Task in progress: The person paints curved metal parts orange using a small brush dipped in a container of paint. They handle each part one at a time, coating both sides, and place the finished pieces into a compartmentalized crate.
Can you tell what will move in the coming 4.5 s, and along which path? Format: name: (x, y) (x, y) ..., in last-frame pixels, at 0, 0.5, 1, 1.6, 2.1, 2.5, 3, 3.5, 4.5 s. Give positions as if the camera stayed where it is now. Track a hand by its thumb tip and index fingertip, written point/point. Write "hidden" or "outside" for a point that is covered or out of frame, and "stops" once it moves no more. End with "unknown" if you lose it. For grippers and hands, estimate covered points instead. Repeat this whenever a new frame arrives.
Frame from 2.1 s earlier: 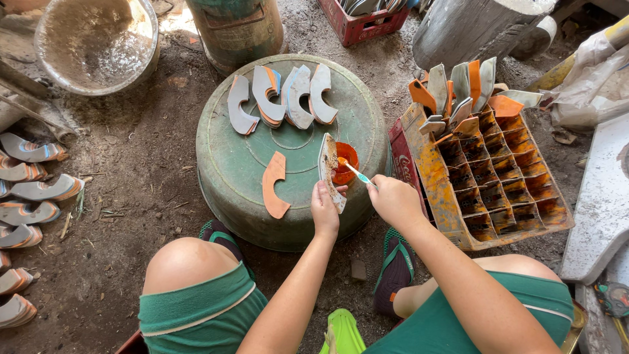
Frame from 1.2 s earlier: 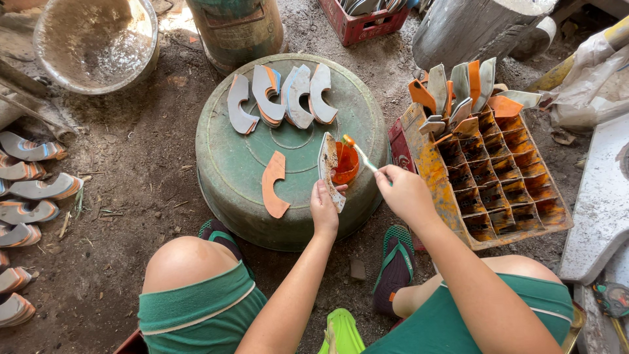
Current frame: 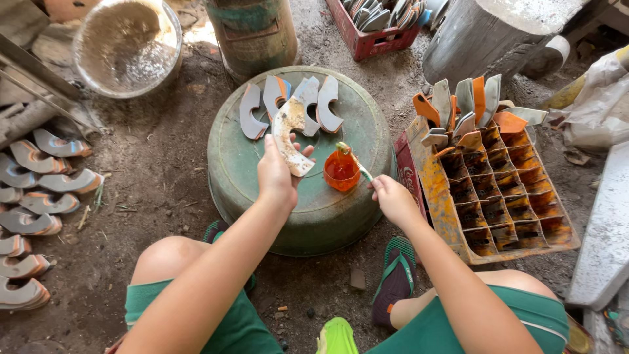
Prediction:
curved gray metal part with a rusty side: (282, 136) (279, 145) (285, 147) (297, 148) (308, 145) (312, 144) (305, 140) (310, 141) (311, 145)
green and white toothbrush with orange-stained head: (363, 170) (370, 160) (366, 153) (362, 148) (354, 146) (364, 140) (361, 140) (373, 134) (370, 135)
left hand: (268, 138)/(293, 136) (265, 150)/(290, 144) (262, 149)/(296, 146) (271, 149)/(303, 150) (290, 145)/(315, 154) (294, 143)/(317, 152) (285, 139)/(312, 146) (289, 141)/(312, 151) (290, 142)/(304, 145)
right hand: (377, 182)/(373, 188) (385, 178)/(389, 174) (381, 169)/(386, 166) (372, 169)/(369, 156) (364, 166)/(364, 153) (371, 159)/(371, 147) (376, 160)/(374, 146) (383, 151)/(384, 140) (382, 151)/(377, 138)

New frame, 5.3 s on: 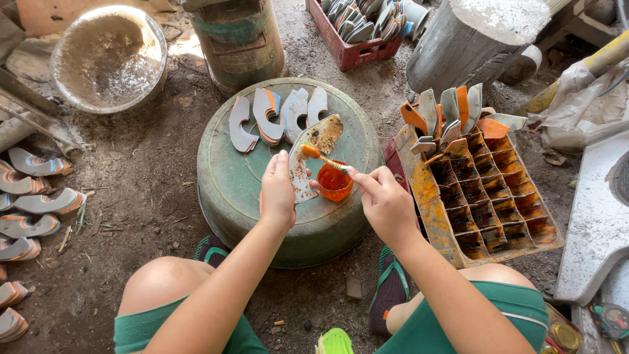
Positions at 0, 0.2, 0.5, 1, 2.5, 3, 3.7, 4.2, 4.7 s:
curved gray metal part with a rusty side: (304, 151) (303, 152) (307, 154) (320, 166) (321, 165) (324, 164) (299, 158) (299, 153) (303, 154)
green and white toothbrush with orange-stained head: (339, 167) (357, 154) (376, 145) (365, 171) (371, 154) (387, 144) (336, 172) (369, 150) (367, 151)
left hand: (281, 153)/(296, 155) (282, 153)/(297, 157) (293, 149)/(306, 160) (315, 190)/(306, 167) (313, 189)/(303, 168) (314, 192)/(305, 171) (277, 156)/(296, 161) (278, 156)/(294, 161) (284, 154)/(299, 159)
right hand: (363, 188)/(350, 173) (372, 174)/(366, 162) (385, 161)/(383, 149) (379, 182)/(375, 169) (381, 168)/(381, 158) (395, 156)/(396, 147) (350, 188)/(347, 173) (376, 164)/(377, 153) (378, 167)/(377, 157)

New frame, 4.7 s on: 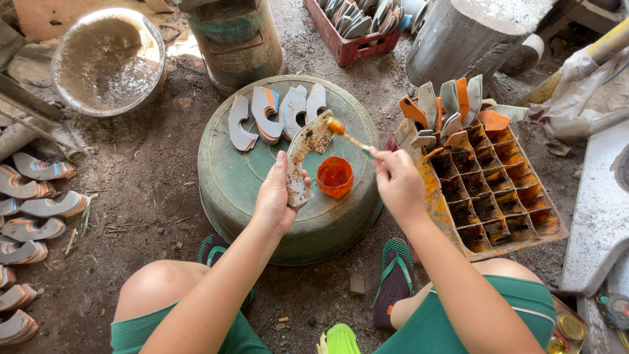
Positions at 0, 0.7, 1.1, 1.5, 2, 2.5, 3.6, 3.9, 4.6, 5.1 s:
curved gray metal part with a rusty side: (298, 153) (299, 153) (293, 157) (297, 147) (310, 145) (315, 147) (311, 152) (312, 149) (315, 152) (327, 155)
green and white toothbrush with orange-stained head: (363, 148) (376, 139) (369, 147) (367, 146) (360, 149) (359, 150) (334, 179) (347, 168) (342, 168) (370, 147)
left hand: (278, 154)/(294, 159) (279, 154)/(294, 160) (276, 152)/(292, 159) (285, 151)/(299, 149) (298, 157)/(310, 151) (296, 156)/(312, 153) (296, 186)/(289, 159) (296, 184)/(290, 157) (299, 186)/(294, 158) (302, 190)/(300, 162)
right hand: (374, 163)/(373, 153) (382, 151)/(384, 141) (382, 157)/(371, 157) (378, 157)/(371, 155) (368, 163)/(366, 152) (368, 161)/(370, 151) (354, 189)/(351, 180) (359, 178)/(359, 170) (360, 176)/(361, 168) (378, 159)/(379, 149)

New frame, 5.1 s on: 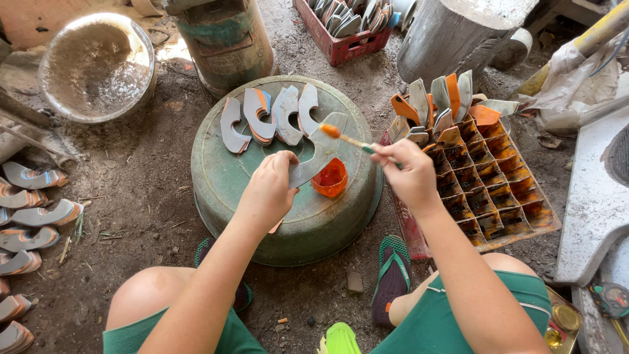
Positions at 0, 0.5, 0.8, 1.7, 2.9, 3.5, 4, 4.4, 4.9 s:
curved gray metal part with a rusty side: (320, 154) (307, 152) (310, 149) (328, 148) (351, 193) (331, 174) (298, 163) (298, 162) (293, 164)
green and white toothbrush with orange-stained head: (363, 146) (335, 176) (364, 149) (352, 151) (355, 159) (360, 143) (338, 174) (334, 171) (351, 170)
left hand: (296, 189)/(294, 162) (291, 185)/(281, 156) (294, 186)/(283, 157) (335, 185)/(309, 155) (323, 208)/(333, 176) (313, 201)/(309, 176) (295, 194)/(281, 165) (298, 194)/(279, 167) (282, 192)/(275, 174)
right hand: (372, 157)/(372, 147) (352, 186)/(350, 175) (376, 161)/(375, 150) (335, 174)/(334, 175) (360, 186)/(358, 185) (361, 160)/(362, 159) (347, 183)/(346, 179) (341, 181)/(340, 179) (358, 178)/(364, 173)

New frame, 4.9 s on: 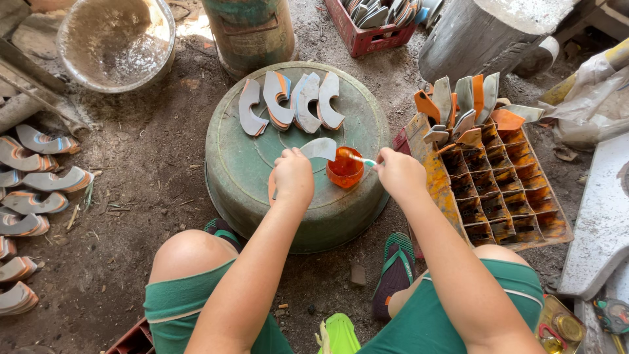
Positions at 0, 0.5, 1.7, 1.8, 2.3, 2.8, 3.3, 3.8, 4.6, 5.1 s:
curved gray metal part with a rusty side: (310, 149) (311, 152) (308, 146) (308, 145) (317, 146) (323, 148) (316, 140) (320, 141) (314, 137) (311, 136)
green and white toothbrush with orange-stained head: (368, 161) (369, 155) (377, 168) (376, 166) (360, 169) (368, 162) (358, 164) (353, 166) (369, 163) (369, 160)
left hand: (296, 177)/(291, 158) (299, 178)/(291, 161) (298, 172)/(289, 159) (298, 172)/(289, 157) (305, 173)/(300, 152) (315, 178)/(303, 153) (315, 174)/(297, 152) (318, 177)/(301, 153) (312, 173)/(293, 141) (309, 171)/(291, 138)
right hand: (375, 170)/(381, 166) (375, 159)/(382, 157) (388, 173)/(389, 179) (388, 175)/(388, 179) (373, 176)/(379, 175) (370, 172)/(376, 173) (367, 174)/(373, 175) (363, 175)/(368, 175) (376, 174)/(381, 172) (376, 171)/(382, 169)

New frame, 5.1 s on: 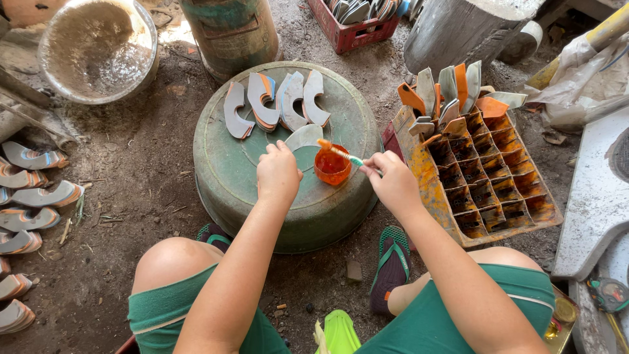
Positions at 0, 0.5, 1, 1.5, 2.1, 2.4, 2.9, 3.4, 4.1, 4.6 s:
curved gray metal part with a rusty side: (296, 139) (305, 136) (304, 140) (309, 143) (315, 145) (303, 138) (299, 150) (320, 174) (316, 187) (332, 191)
green and white toothbrush with orange-stained head: (354, 159) (359, 167) (366, 146) (336, 171) (328, 167) (345, 161) (368, 142) (359, 148) (350, 142) (366, 149)
left hand: (297, 173)/(276, 142) (303, 171)/(284, 137) (300, 175)/(285, 141) (304, 178)/(288, 147) (311, 177)/(292, 144) (304, 170)/(281, 138) (305, 158)/(286, 152) (297, 168)/(326, 172) (292, 187)/(322, 184) (307, 188)/(335, 191)
right hand: (362, 170)/(367, 167) (367, 168)/(367, 173) (379, 154)/(377, 162) (348, 177)/(355, 176) (340, 174)/(346, 174) (353, 171)/(358, 171) (376, 154)/(380, 152) (374, 153)/(375, 146) (361, 141)/(363, 142) (380, 155)/(378, 149)

